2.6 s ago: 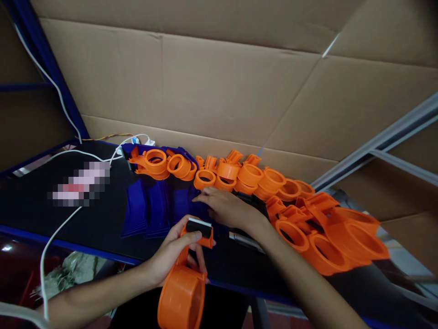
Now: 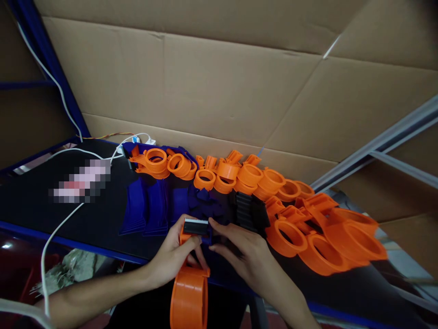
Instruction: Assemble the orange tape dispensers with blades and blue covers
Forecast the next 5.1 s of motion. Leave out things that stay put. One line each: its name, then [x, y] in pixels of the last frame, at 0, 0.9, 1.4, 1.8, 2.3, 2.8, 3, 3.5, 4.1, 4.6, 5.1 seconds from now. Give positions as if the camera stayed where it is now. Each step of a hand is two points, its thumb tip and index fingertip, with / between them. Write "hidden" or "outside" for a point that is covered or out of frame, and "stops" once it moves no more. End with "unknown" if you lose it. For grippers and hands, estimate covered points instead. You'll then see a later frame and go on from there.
orange tape dispenser body: [189, 287] [210, 288] [203, 273] [200, 292] [211, 288] [223, 270] [225, 275] [223, 274] [212, 272] [211, 272] [209, 268]
black roller: [195, 228] [207, 238] hidden hidden hidden hidden hidden hidden hidden hidden hidden
small blue end cap: [208, 234] [216, 234] [185, 229] [193, 256] [193, 242] [188, 225] [188, 228] [187, 227] [188, 258] [192, 276] [189, 274]
curved blue cover: [181, 201] [181, 201] [181, 201] [181, 201] [185, 192] [232, 239] [231, 243] [228, 242] [227, 267] [230, 278] [228, 273]
left hand: [203, 233]/[199, 228] [199, 252]/[206, 222] [186, 224]/[218, 227] [194, 270]/[208, 233] [196, 251]/[206, 230] [191, 226]/[193, 222] [193, 228]/[195, 226] [194, 230]/[195, 223] [205, 268]/[197, 220] [209, 302]/[205, 229] [207, 299]/[200, 228]
right hand: [215, 244]/[207, 219] [214, 304]/[221, 291] [222, 254]/[219, 264] [195, 201]/[202, 209] [197, 193]/[198, 197] [250, 253]/[244, 250] [251, 264]/[245, 263] [251, 261]/[245, 263] [238, 293]/[227, 244] [224, 253]/[230, 254] [224, 234]/[218, 234]

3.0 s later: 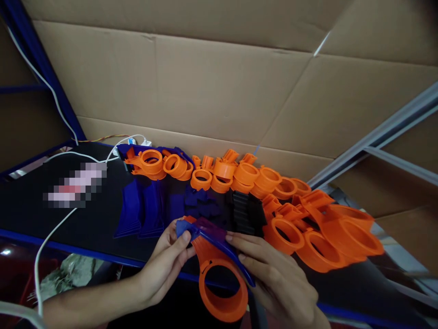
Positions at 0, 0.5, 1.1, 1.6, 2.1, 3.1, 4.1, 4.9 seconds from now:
orange tape dispenser body: [219, 276] [217, 275] [205, 273] [204, 273] [202, 269] [205, 285] [250, 275] [201, 170]
orange tape dispenser body: [201, 176] [201, 176] [201, 176] [201, 176] [201, 176] [209, 163] [194, 211] [199, 232]
small blue end cap: [183, 228] [182, 227] [183, 260] [186, 277] [184, 276] [183, 231] [207, 233] hidden
curved blue cover: [222, 243] [221, 242] [219, 268] [222, 278] [220, 273] [220, 271] [268, 249] [196, 154]
left hand: [188, 229]/[190, 226] [189, 230]/[191, 224] [199, 269]/[192, 221] [202, 303]/[199, 229] [201, 301]/[195, 229] [193, 231]/[198, 215] [176, 213]/[194, 209] [196, 239]/[193, 243]
right hand: [246, 264]/[239, 263] [246, 260]/[240, 263] [233, 294]/[222, 244] [218, 254]/[225, 254] [218, 234]/[214, 234] [215, 179]/[216, 177] [276, 269]/[255, 229] [200, 162]/[205, 157]

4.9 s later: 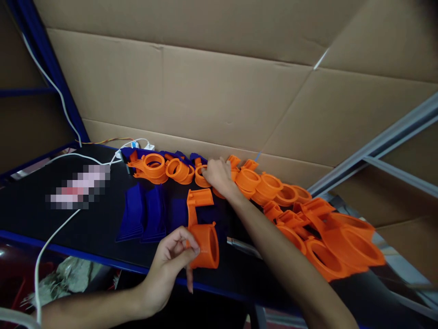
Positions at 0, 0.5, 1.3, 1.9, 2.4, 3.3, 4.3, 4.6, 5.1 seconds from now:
orange tape dispenser body: [203, 175] [202, 184] stops
orange tape dispenser body: [202, 238] [200, 236] [195, 290] [186, 292] [189, 295] [190, 298] [188, 295] [188, 294] [190, 291]
curved blue cover: [198, 159] [202, 168] stops
serrated metal blade: hidden hidden hidden [235, 242] [226, 239] [217, 235] [204, 228] [203, 227] [200, 223]
left hand: [199, 245]/[195, 249] [198, 247]/[196, 246] [198, 237]/[199, 233] [198, 238]/[200, 236] [204, 244]/[204, 237] [208, 248]/[207, 236] [201, 238]/[202, 227] [199, 234]/[201, 226] [199, 232]/[199, 223]
right hand: [202, 167]/[207, 162] [205, 204]/[199, 187] [242, 240]/[238, 234] [251, 242]/[247, 248] [232, 239]/[227, 239] [226, 240]/[222, 239] [228, 208]/[233, 204] [230, 207]/[232, 203] [241, 203]/[243, 198]

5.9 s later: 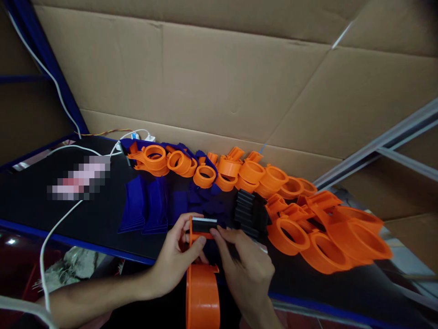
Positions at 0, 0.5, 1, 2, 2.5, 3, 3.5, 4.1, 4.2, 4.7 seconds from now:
orange tape dispenser body: [202, 285] [186, 282] [186, 280] [193, 283] [192, 284] [188, 284] [195, 289] [210, 293] [212, 295] [226, 278]
serrated metal blade: [205, 219] [197, 215] [196, 213] [193, 214] [195, 216] [195, 214] [196, 221] [207, 228] [206, 234] [225, 218]
black roller: [204, 226] [196, 222] [195, 220] [193, 222] [195, 222] [195, 221] [196, 228] [208, 237] [210, 242] hidden
small blue end cap: hidden hidden [224, 201] [210, 224] [211, 226] [210, 226] [209, 234] [223, 237] [223, 240] [210, 244]
left hand: [206, 235]/[201, 218] [196, 224]/[196, 218] [194, 221]/[196, 217] [201, 226]/[199, 217] [202, 227]/[200, 218] [201, 226]/[201, 218] [203, 233]/[203, 223] [200, 252]/[214, 214] [204, 267]/[214, 225] [186, 231]/[215, 221]
right hand: [218, 233]/[216, 232] [228, 214]/[212, 199] [226, 205]/[217, 193] [212, 232]/[205, 214] [214, 234]/[208, 216] [211, 236]/[207, 218] [217, 244]/[209, 229] [246, 254]/[234, 242] [251, 276]/[238, 260] [231, 289]/[228, 289]

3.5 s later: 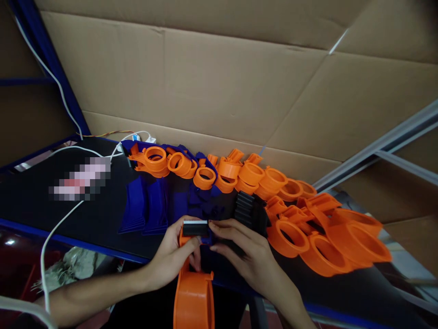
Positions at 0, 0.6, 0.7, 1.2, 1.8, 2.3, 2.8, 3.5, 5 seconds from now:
orange tape dispenser body: [194, 290] [210, 293] [211, 295] [225, 279] [190, 297] [205, 296] [216, 284] [222, 274] [211, 276]
serrated metal blade: [195, 222] [206, 229] [205, 235] [224, 219] [214, 255] [212, 241] hidden hidden [186, 261]
black roller: [195, 229] [207, 238] [209, 243] hidden hidden hidden hidden hidden hidden
small blue end cap: [208, 235] [222, 237] [222, 240] [209, 244] [193, 249] [196, 252] [189, 232] [188, 229] [193, 293]
curved blue cover: [180, 205] [180, 205] [180, 205] [180, 205] [180, 205] [185, 195] [210, 189] [219, 234] [231, 282]
left hand: [202, 234]/[202, 224] [199, 252]/[213, 215] [203, 267]/[213, 226] [186, 232]/[214, 222] [193, 247]/[222, 260] [196, 231]/[225, 240] [191, 228]/[203, 224] [193, 230]/[194, 219] [211, 313]/[208, 239]
right hand: [216, 245]/[208, 230] [245, 255]/[232, 243] [250, 277]/[236, 261] [230, 289]/[227, 289] [191, 202]/[196, 205] [194, 188]/[195, 189] [216, 180]/[213, 176] [235, 246]/[224, 233] [226, 259]/[231, 254]

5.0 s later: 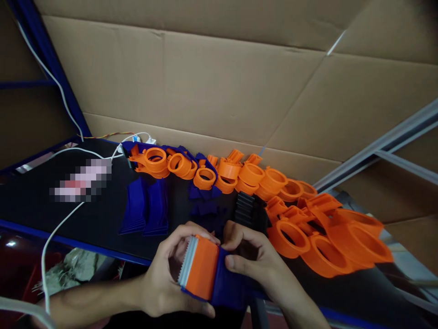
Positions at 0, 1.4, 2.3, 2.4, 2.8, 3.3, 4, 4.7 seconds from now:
orange tape dispenser body: [211, 276] [204, 162] stops
orange tape dispenser body: [230, 167] [229, 166] [210, 237] [205, 262] [186, 279] [187, 283] stops
curved blue cover: [230, 281] [199, 146] stops
left hand: [212, 313]/[208, 240] [218, 261]/[225, 268] [194, 234]/[203, 213] [190, 225]/[199, 211] [196, 228]/[203, 224] [201, 234]/[205, 229] [204, 236]/[208, 233] [202, 235]/[207, 232]
right hand: [226, 259]/[232, 254] [222, 149]/[223, 152] [224, 249]/[229, 255] [216, 289]/[224, 290] [248, 241]/[240, 233] [249, 242]/[248, 245] [246, 241]/[248, 246] [250, 244]/[244, 246]

